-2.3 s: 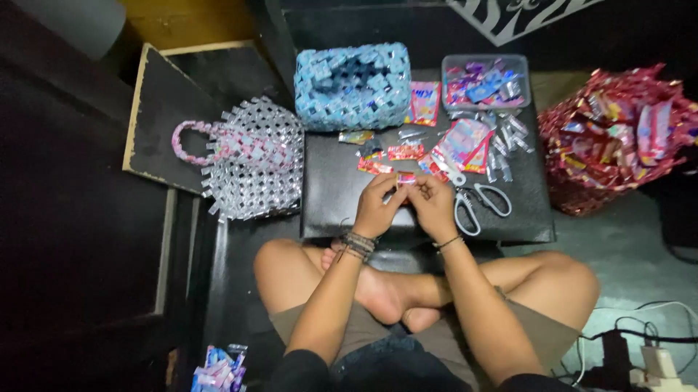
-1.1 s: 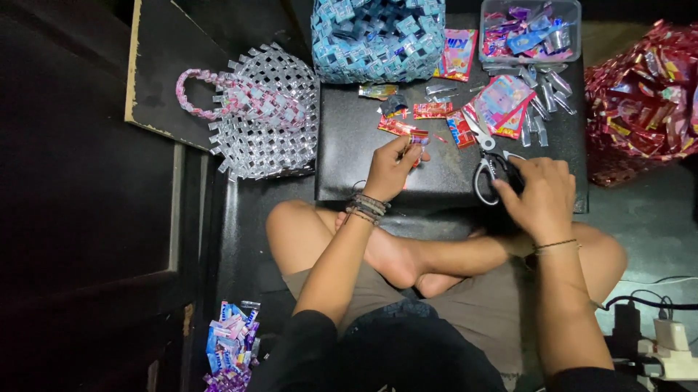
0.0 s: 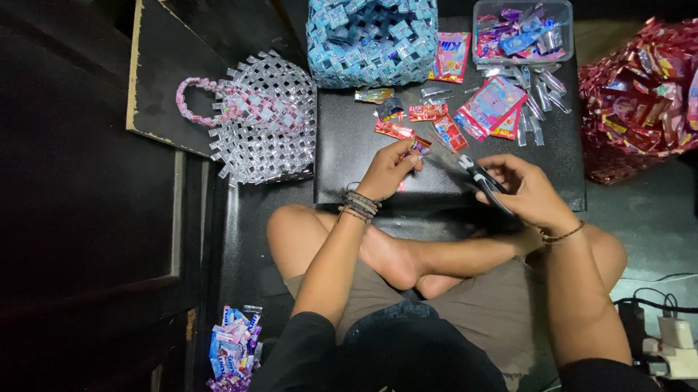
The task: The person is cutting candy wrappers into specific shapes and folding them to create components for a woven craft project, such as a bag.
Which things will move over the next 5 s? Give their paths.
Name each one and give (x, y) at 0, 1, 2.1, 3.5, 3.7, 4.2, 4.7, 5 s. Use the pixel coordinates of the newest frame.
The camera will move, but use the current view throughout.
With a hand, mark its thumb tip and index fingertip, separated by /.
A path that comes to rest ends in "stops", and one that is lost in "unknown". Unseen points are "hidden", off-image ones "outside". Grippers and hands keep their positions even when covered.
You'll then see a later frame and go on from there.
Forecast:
grey-handled scissors: (472, 171) (462, 172) (463, 173) (468, 176) (471, 178) (487, 163) (475, 158) (484, 161)
left hand: (415, 157)/(423, 160) (416, 162)/(425, 161) (416, 161)/(425, 164) (417, 164)/(426, 165) (419, 165)/(426, 168) (418, 158)/(423, 155) (420, 161)/(423, 139) (420, 159)/(422, 134)
right hand: (478, 200)/(480, 164) (466, 198)/(468, 169) (469, 198)/(469, 169) (473, 198)/(472, 172) (474, 198)/(472, 172) (499, 189)/(505, 155) (480, 178)/(486, 148) (423, 155)/(425, 137)

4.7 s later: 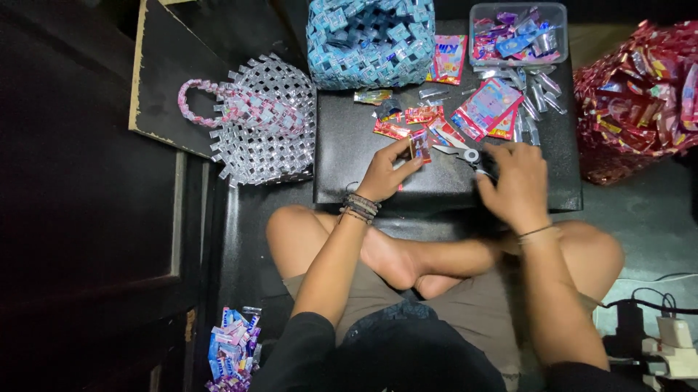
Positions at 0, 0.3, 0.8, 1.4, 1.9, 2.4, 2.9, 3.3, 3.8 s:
small purple and silver candy wrapper: (420, 147) (418, 142) (426, 141) (410, 138) (406, 135) (408, 144) (405, 146) (403, 151) (409, 155)
left hand: (420, 161)/(423, 140) (421, 160)/(423, 135) (414, 152)/(418, 150) (403, 141)/(400, 135) (398, 138)/(402, 149) (399, 144)/(405, 147) (400, 144)/(410, 147) (405, 145)/(408, 158) (411, 151)/(414, 158)
right hand: (480, 178)/(486, 149) (423, 156)/(425, 138) (442, 137)/(444, 126) (415, 146)/(424, 143) (406, 147)/(415, 140) (409, 158)/(416, 145) (402, 162)/(406, 154) (422, 182)/(419, 164) (485, 189)/(491, 157)

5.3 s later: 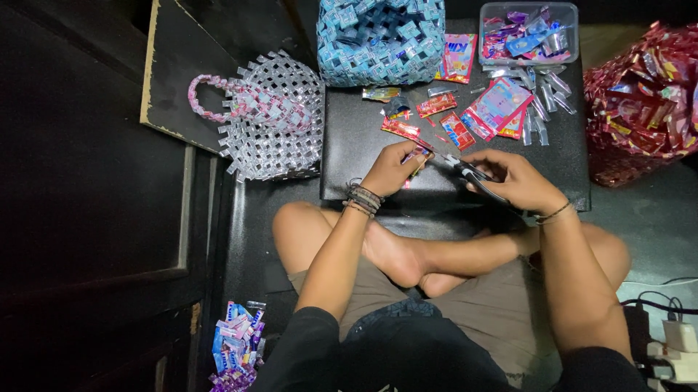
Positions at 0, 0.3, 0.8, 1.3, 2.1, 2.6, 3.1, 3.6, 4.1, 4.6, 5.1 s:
grey-handled scissors: (464, 169) (465, 168) (468, 169) (498, 147) (493, 143) stops
small purple and silver candy wrapper: (420, 159) (419, 157) (419, 158) (420, 152) (422, 138) (420, 135) (418, 142) (423, 141) (416, 141) (416, 144) (415, 148)
left hand: (422, 159)/(423, 166) (422, 159)/(424, 166) (422, 161)/(426, 164) (415, 155)/(424, 143) (413, 146)/(422, 143) (413, 148)/(426, 134) (411, 142)/(411, 125) (412, 144)/(415, 140) (405, 137)/(409, 152) (407, 140)/(411, 152) (406, 143)/(410, 150)
right hand: (470, 190)/(465, 165) (472, 190)/(466, 166) (474, 190)/(467, 168) (505, 172)/(513, 137) (417, 167)/(431, 140) (421, 144)/(423, 137) (424, 142)/(422, 154) (422, 138)/(430, 127) (422, 149)/(423, 143) (422, 148)/(422, 154) (424, 144)/(421, 140)

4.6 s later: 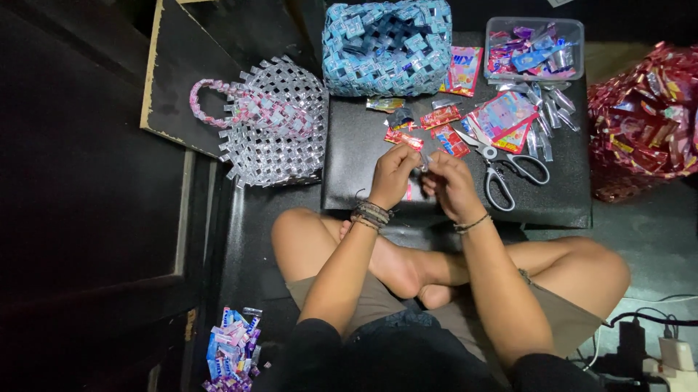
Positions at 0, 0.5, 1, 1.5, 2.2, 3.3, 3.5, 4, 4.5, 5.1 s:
small purple and silver candy wrapper: (424, 160) (422, 163) (428, 156) (430, 156) (424, 156) (423, 177) (427, 177) (430, 179) (429, 160) (429, 156)
left hand: (416, 155)/(419, 167) (414, 158)/(418, 165) (420, 154)/(420, 166) (426, 156)/(424, 152) (416, 156)/(418, 155) (411, 170)/(418, 167) (415, 166)/(414, 172) (425, 166)/(415, 182) (430, 168)/(422, 158) (428, 161)/(425, 156)
right hand: (431, 164)/(430, 170) (431, 159)/(428, 154) (434, 157)/(431, 154) (440, 154)/(440, 151) (432, 157)/(432, 159) (440, 168)/(434, 175) (437, 163)/(434, 172) (442, 159)/(445, 174) (435, 167)/(437, 163) (435, 161)/(435, 157)

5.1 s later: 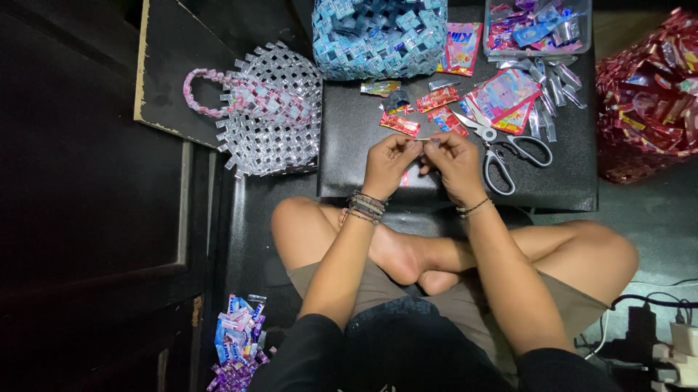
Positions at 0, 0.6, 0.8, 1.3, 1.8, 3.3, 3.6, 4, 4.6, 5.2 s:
right hand: (429, 147)/(429, 142) (431, 143)/(432, 141) (432, 142)/(434, 139) (431, 144)/(431, 133) (434, 139)/(428, 140) (432, 139)/(429, 148) (423, 141)/(424, 143) (431, 137)/(427, 150) (444, 133)/(430, 146) (427, 143)/(422, 138)

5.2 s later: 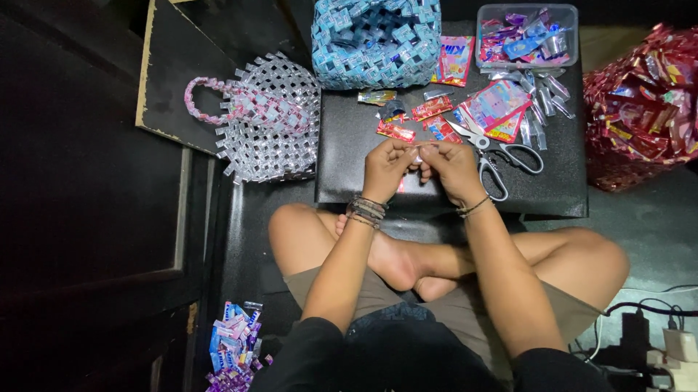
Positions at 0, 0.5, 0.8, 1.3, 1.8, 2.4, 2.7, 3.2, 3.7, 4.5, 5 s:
left hand: (414, 152)/(413, 149) (401, 142)/(409, 146) (411, 150)/(410, 150) (407, 145)/(408, 152) (413, 148)/(410, 151) (406, 143)/(408, 153) (416, 150)/(411, 150) (410, 152)/(410, 147) (404, 155)/(407, 147) (413, 157)/(414, 151) (409, 153)/(410, 148)
right hand: (423, 148)/(418, 144) (429, 145)/(420, 142) (429, 145)/(421, 143) (433, 142)/(425, 152) (433, 140)/(426, 153) (427, 143)/(428, 155) (426, 144)/(426, 154) (431, 148)/(425, 151) (436, 152)/(427, 146) (424, 151)/(420, 149) (424, 148)/(423, 153)

